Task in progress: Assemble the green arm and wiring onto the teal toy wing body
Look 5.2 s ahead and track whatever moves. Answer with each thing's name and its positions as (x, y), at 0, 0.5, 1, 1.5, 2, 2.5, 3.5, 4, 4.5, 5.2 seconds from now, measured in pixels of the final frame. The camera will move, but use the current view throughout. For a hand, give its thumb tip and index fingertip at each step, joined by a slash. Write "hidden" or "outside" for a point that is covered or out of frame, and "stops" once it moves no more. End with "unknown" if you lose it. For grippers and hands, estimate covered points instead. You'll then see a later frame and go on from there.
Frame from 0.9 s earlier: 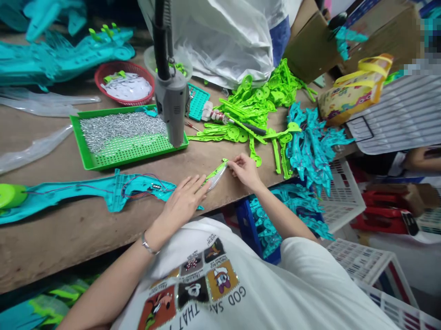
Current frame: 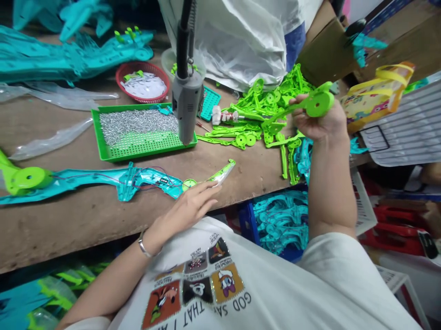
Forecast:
teal toy wing body: (128, 181) (128, 181) (128, 181) (128, 181) (128, 181) (125, 183) (117, 181) (114, 180) (98, 179) (99, 183)
translucent plastic blade: (223, 176) (215, 178) (215, 178) (216, 180) (215, 181) (215, 182) (217, 180) (207, 173) (199, 175) (190, 175)
green arm cover with round hub: (300, 106) (222, 185) (217, 177) (215, 176) (215, 176) (215, 175) (212, 176) (197, 173) (184, 176) (136, 179)
gray electric screwdriver: (187, 103) (187, 103) (187, 103) (187, 103) (187, 103) (187, 103) (187, 103) (187, 103) (187, 103) (182, 84)
left hand: (214, 200)/(221, 188) (213, 212)/(218, 193) (210, 191)/(207, 189) (205, 187)/(205, 178) (206, 193)/(209, 174) (205, 194)/(209, 174) (189, 193)/(188, 186) (191, 178)/(186, 180) (178, 182)/(181, 183) (181, 188)/(171, 170)
right hand: (308, 91)/(288, 107) (239, 184)/(238, 173) (235, 161)/(236, 161) (230, 160)/(232, 158) (229, 161)/(233, 161) (231, 157)/(232, 159) (204, 175)/(210, 172) (187, 187)/(196, 184) (191, 181)/(198, 180) (155, 111)/(161, 88)

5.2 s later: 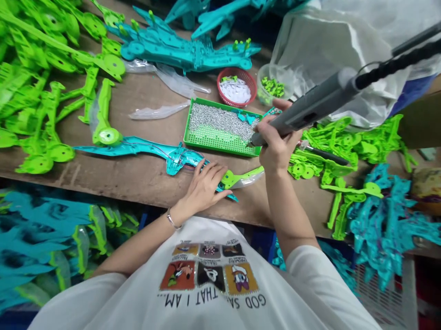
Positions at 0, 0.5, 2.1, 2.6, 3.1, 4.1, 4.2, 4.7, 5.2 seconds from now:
gray electric screwdriver: (303, 110) (277, 119) (269, 176) (269, 117) (273, 115) (290, 158) (303, 147) (280, 115) (278, 114)
left hand: (231, 190)/(228, 170) (230, 187)/(229, 169) (229, 188)/(231, 171) (229, 187)/(230, 170) (229, 187)/(235, 174) stops
right hand: (257, 121)/(269, 103) (245, 115)/(238, 118) (230, 182)/(231, 173) (239, 118)/(239, 124) (243, 115)/(243, 118) (254, 166)/(257, 160) (258, 154)/(260, 144) (250, 114)/(250, 122) (249, 114)/(250, 122)

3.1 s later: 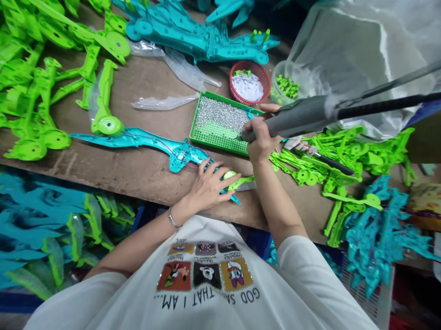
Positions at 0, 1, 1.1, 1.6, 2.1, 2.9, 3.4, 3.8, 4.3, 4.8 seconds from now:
teal toy wing body: (179, 155) (179, 155) (179, 155) (179, 155) (179, 155) (179, 155) (179, 155) (179, 155) (202, 172) (209, 178)
translucent plastic blade: (247, 186) (247, 186) (247, 186) (247, 186) (247, 186) (247, 186) (247, 186) (247, 186) (271, 197) (283, 196)
green arm cover with round hub: (240, 182) (240, 182) (240, 182) (240, 182) (240, 182) (240, 182) (240, 182) (240, 182) (265, 192) (280, 191)
gray electric screwdriver: (293, 119) (304, 167) (322, 159) (298, 120) (296, 119) (362, 174) (347, 167) (349, 163) (317, 142) (323, 142)
thin wiring with small circuit board: (194, 157) (194, 157) (194, 157) (194, 157) (194, 157) (194, 157) (194, 157) (194, 157) (194, 157) (228, 186)
left hand: (232, 188)/(239, 175) (231, 189)/(239, 177) (232, 188)/(239, 176) (232, 188)/(239, 176) (232, 188)/(239, 176) (231, 188)/(238, 176) (231, 188)/(238, 176) (233, 188)/(238, 175) (205, 184)/(215, 156) (212, 195)/(214, 168)
right hand: (258, 116)/(256, 118) (263, 171)/(266, 164) (270, 159)/(272, 149) (265, 115)/(263, 123) (263, 115)/(262, 123) (321, 159)/(324, 158) (304, 157)/(307, 159) (301, 158)/(307, 147) (270, 144)/(286, 130) (238, 198)/(237, 198)

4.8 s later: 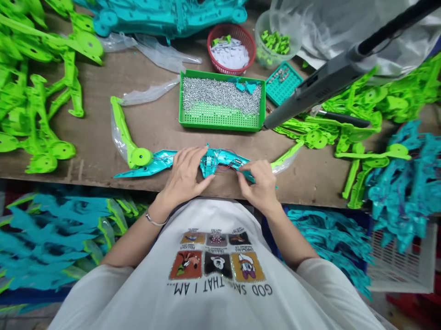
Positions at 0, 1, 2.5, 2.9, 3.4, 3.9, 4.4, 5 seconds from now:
thin wiring with small circuit board: (229, 165) (226, 150) (220, 169) (223, 169) (220, 161) (219, 164) (219, 162) (220, 155)
left hand: (214, 175)/(210, 148) (212, 156)/(218, 137) (203, 169)/(219, 167) (211, 160)/(214, 164) (209, 157)/(212, 159) (218, 165)/(215, 160) (218, 166)/(224, 142) (214, 165)/(230, 134)
right hand: (240, 174)/(240, 174) (239, 170)/(241, 156) (221, 173)/(226, 168) (226, 174)/(230, 171) (227, 169)/(222, 157) (219, 166)/(213, 160) (224, 163)/(216, 159) (230, 158)/(220, 150)

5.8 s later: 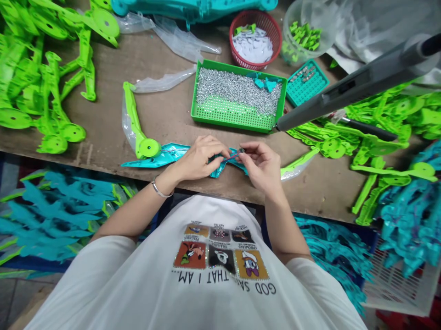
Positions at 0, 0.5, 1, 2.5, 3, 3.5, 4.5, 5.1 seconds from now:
thin wiring with small circuit board: (234, 156) (232, 153) (230, 151) (230, 151) (227, 151) stops
left hand: (223, 158)/(228, 159) (227, 157)/(224, 159) (229, 165)/(227, 161) (227, 155)/(227, 159) (229, 163)/(231, 162) (226, 158)/(227, 161) (221, 179)/(225, 160) (220, 179)/(226, 160)
right hand: (239, 154)/(239, 148) (231, 148)/(237, 141) (230, 151)/(231, 141) (238, 149)/(232, 148) (233, 149)/(224, 146) (233, 149)/(226, 151) (228, 153)/(225, 154) (229, 153)/(225, 153)

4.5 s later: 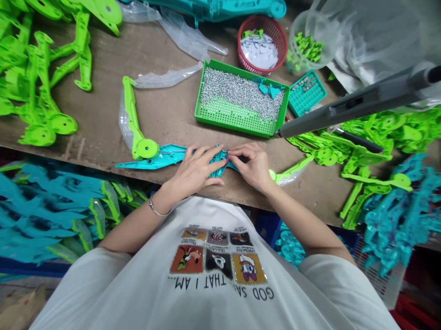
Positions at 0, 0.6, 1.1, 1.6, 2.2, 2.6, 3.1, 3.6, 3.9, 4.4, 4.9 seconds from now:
left hand: (220, 181)/(226, 162) (220, 181)/(227, 163) (220, 180)/(226, 163) (220, 181)/(227, 163) (220, 181)/(227, 162) (221, 180)/(226, 162) (221, 181)/(226, 163) (222, 177)/(227, 160) (224, 175)/(227, 159) (223, 163)/(227, 161) (223, 158)/(224, 160)
right hand: (229, 155)/(226, 156) (230, 156)/(226, 155) (232, 148)/(227, 145) (226, 151)/(225, 151) (227, 153)/(224, 150) (228, 153)/(226, 151) (228, 154)/(229, 151) (228, 160)/(228, 153) (228, 156)/(232, 150) (229, 156)/(230, 156) (229, 156)/(232, 154)

